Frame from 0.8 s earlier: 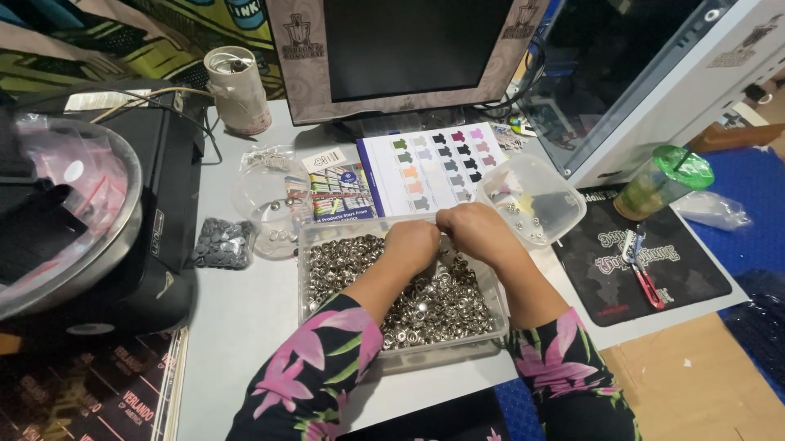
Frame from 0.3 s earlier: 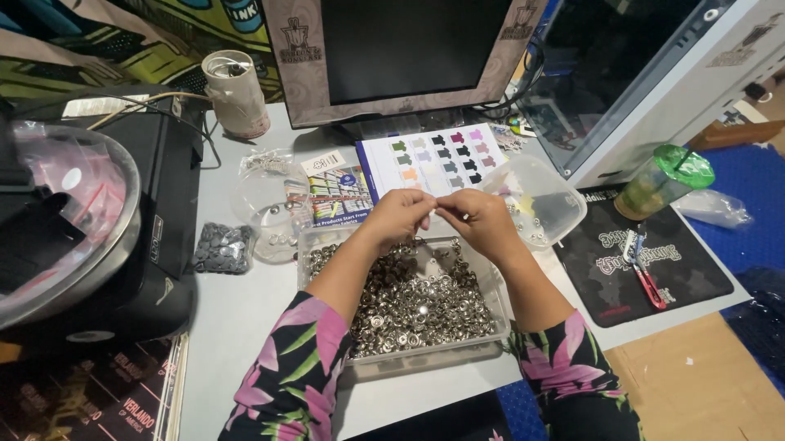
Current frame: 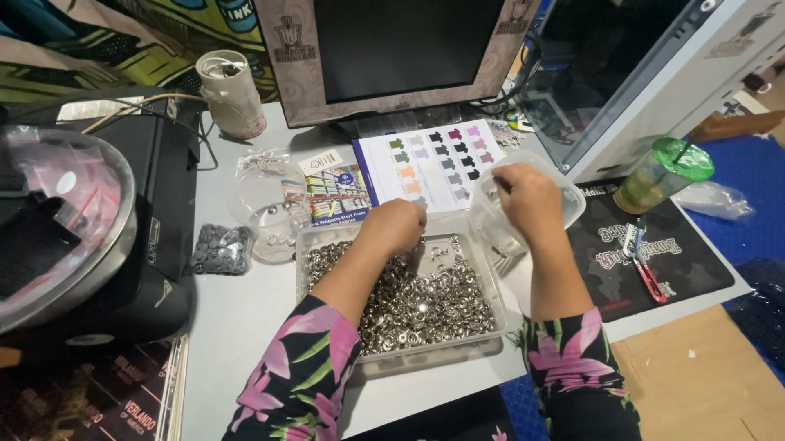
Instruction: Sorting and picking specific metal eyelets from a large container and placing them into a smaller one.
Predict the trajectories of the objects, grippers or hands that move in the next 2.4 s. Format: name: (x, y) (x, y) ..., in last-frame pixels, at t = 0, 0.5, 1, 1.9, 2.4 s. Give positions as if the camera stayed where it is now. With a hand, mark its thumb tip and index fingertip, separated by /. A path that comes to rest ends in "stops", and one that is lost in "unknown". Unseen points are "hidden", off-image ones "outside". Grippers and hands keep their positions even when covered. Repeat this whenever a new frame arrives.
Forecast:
left hand: (419, 231)/(424, 230) (412, 245)/(419, 245) (421, 244)/(429, 244) (423, 236)/(419, 245) (420, 243)/(418, 250)
right hand: (498, 186)/(491, 176) (477, 197)/(465, 196) (467, 202)/(458, 204) stops

